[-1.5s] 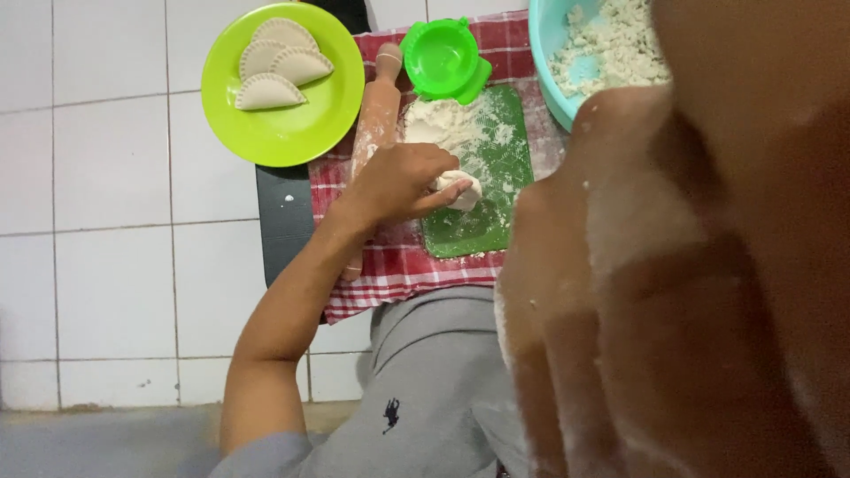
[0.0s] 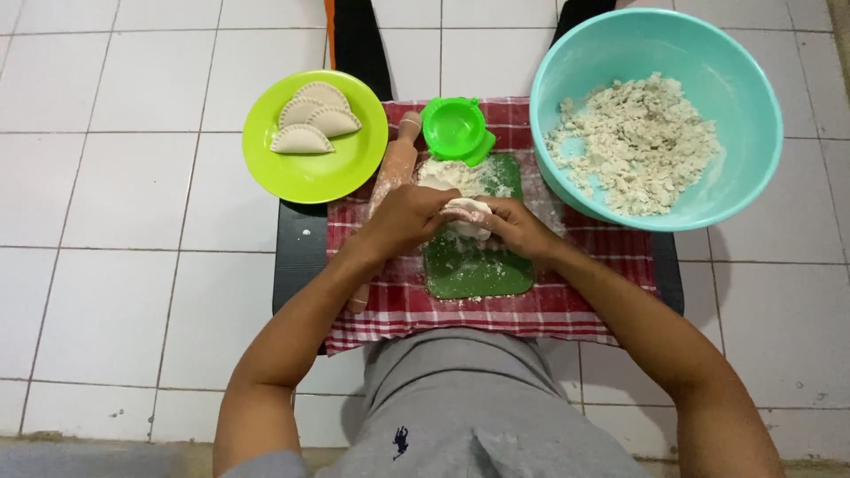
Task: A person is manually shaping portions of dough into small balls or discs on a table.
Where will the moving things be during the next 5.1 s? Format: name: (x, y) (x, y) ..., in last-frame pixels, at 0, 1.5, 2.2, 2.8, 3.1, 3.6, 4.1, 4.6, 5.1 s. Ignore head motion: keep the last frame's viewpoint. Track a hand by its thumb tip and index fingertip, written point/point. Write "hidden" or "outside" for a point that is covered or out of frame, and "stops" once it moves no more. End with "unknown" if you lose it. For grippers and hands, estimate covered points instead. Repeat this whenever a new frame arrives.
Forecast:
white piece of dough: (466, 216) (475, 231) (472, 231) (471, 219) (472, 229) (470, 237) (470, 239) (473, 218) (470, 221)
left hand: (458, 212)/(464, 196) (469, 233)/(460, 227) (467, 230)/(473, 219) (468, 214)/(461, 204) (473, 223)/(462, 221) (468, 221)/(464, 214) (469, 221)/(453, 214) (469, 215)/(463, 191) (471, 222)/(456, 199)
right hand: (470, 210)/(468, 229) (467, 241)/(477, 248) (461, 245)/(466, 247) (486, 209)/(461, 237) (473, 215)/(476, 238) (467, 242)/(473, 255) (458, 239)/(472, 255) (473, 218)/(477, 237) (486, 207)/(469, 224)

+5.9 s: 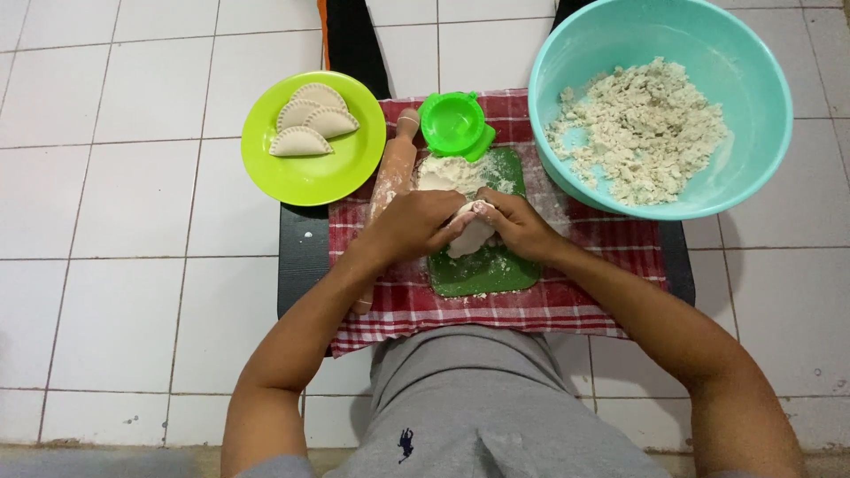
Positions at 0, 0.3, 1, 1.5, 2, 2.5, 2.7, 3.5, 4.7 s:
right hand: (477, 203)/(470, 222) (481, 202)/(470, 221) (482, 207)/(472, 229) (470, 228)/(470, 240) (473, 226)/(472, 244) (469, 230)/(475, 250) (472, 229)/(478, 249) (480, 218)/(458, 230) (480, 214)/(483, 231)

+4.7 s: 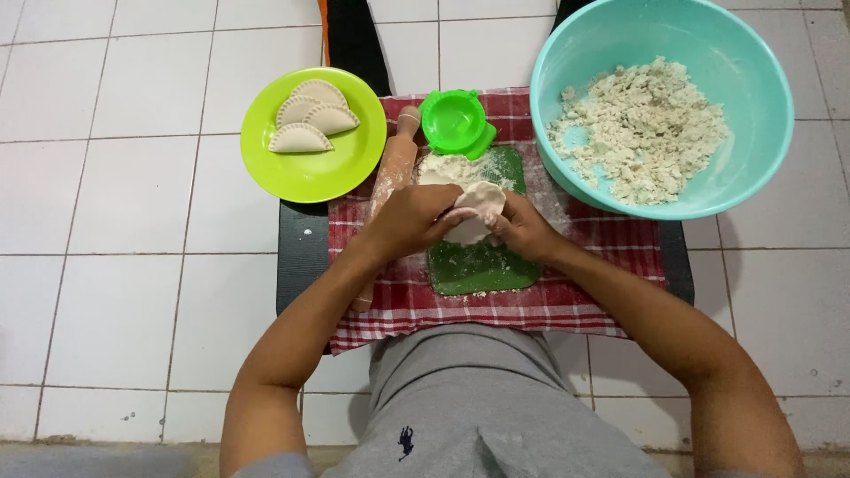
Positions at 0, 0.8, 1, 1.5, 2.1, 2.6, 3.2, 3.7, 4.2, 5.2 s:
white piece of dough: (475, 211) (482, 198) (483, 197) (486, 193) (486, 198) (486, 198) (489, 200) (487, 201) (484, 201) (479, 198)
left hand: (470, 212)/(461, 202) (467, 213)/(460, 197) (468, 214)/(460, 199) (472, 223)/(466, 203) (475, 226)/(460, 221) (473, 227)/(456, 220) (472, 226)/(454, 219) (470, 223)/(459, 220) (472, 224)/(454, 215) (471, 213)/(450, 215)
right hand: (481, 212)/(483, 229) (473, 219)/(470, 231) (468, 218)/(463, 224) (483, 219)/(467, 218) (471, 222)/(459, 219) (481, 218)/(468, 225) (476, 218)/(463, 216) (474, 219)/(464, 223) (483, 208)/(478, 230) (470, 224)/(467, 181)

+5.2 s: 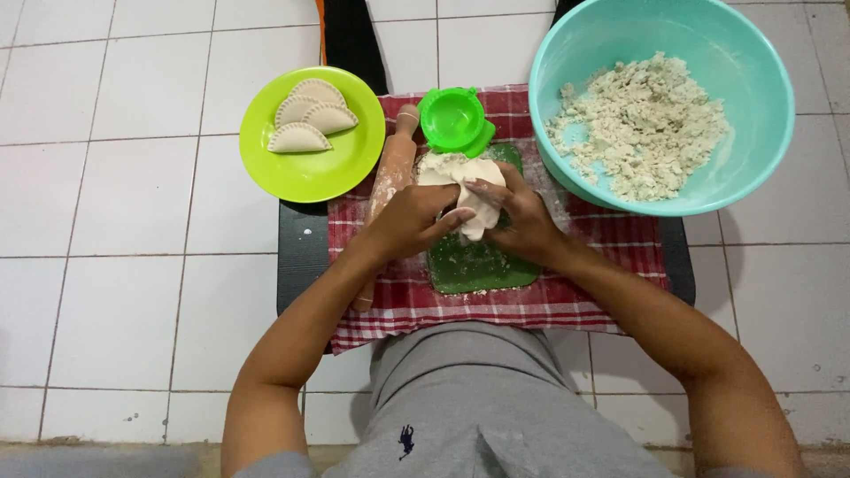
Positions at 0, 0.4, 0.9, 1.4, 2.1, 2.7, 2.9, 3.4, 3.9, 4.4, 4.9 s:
white piece of dough: (478, 198) (483, 206) (472, 213) (469, 216) (465, 232) (465, 235) (464, 221) (468, 222) (468, 232) (469, 229) (466, 220)
left hand: (471, 213)/(449, 215) (471, 216)/(447, 222) (470, 210)/(463, 202) (470, 208)/(467, 196) (473, 218)/(466, 204) (467, 218)/(468, 209) (466, 210)/(463, 203) (473, 216)/(455, 217) (466, 210)/(460, 221) (464, 207)/(472, 208) (470, 209)/(462, 210)
right hand: (470, 223)/(466, 181) (489, 199)/(470, 184) (478, 207)/(490, 236) (482, 207)/(489, 235) (464, 226)/(476, 237) (464, 230)/(474, 240) (468, 219)/(463, 222) (473, 213)/(471, 224) (469, 219)/(477, 232) (473, 216)/(478, 229) (473, 207)/(467, 216)

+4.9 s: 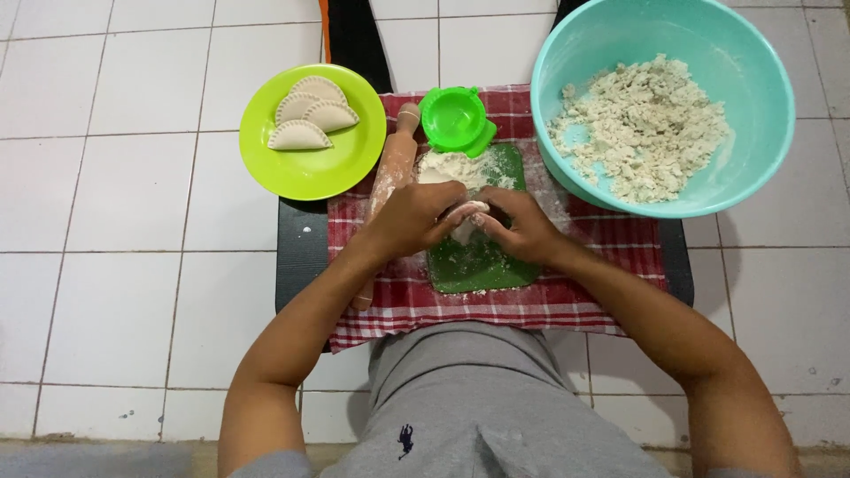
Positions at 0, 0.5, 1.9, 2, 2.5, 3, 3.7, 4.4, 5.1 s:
white piece of dough: (467, 219) (465, 205) (466, 206) (466, 206) (464, 199) (469, 201) (473, 195) (476, 195) (480, 192)
left hand: (472, 207)/(463, 209) (472, 202)/(460, 193) (474, 214)/(457, 207) (477, 214)/(457, 208) (475, 214)/(475, 179) (477, 222)/(478, 175) (471, 208)/(464, 179) (466, 194)/(449, 195) (463, 198)/(444, 207)
right hand: (475, 206)/(468, 214) (467, 212)/(470, 206) (481, 210)/(479, 195) (480, 213)/(478, 197) (486, 207)/(486, 183) (488, 198)/(482, 177) (492, 192)/(479, 213) (486, 208)/(472, 213) (507, 187)/(488, 198)

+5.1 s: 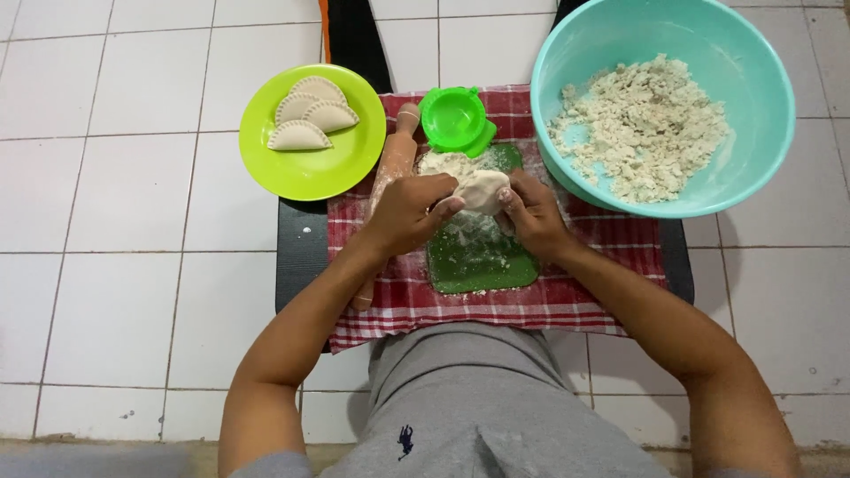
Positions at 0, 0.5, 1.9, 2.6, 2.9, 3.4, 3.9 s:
white piece of dough: (481, 193) (480, 203) (477, 203) (478, 197) (474, 198) (478, 205) (476, 210)
left hand: (464, 199)/(444, 208) (471, 199)/(463, 197) (476, 213)/(454, 211) (472, 208)/(453, 209) (476, 211)/(459, 208) (471, 219)/(463, 221) (471, 215)/(453, 214)
right hand: (507, 188)/(488, 199) (490, 207)/(487, 194) (482, 202)/(480, 215) (481, 207)/(466, 204) (481, 210)/(468, 208) (478, 218)/(470, 218) (489, 200)/(492, 226)

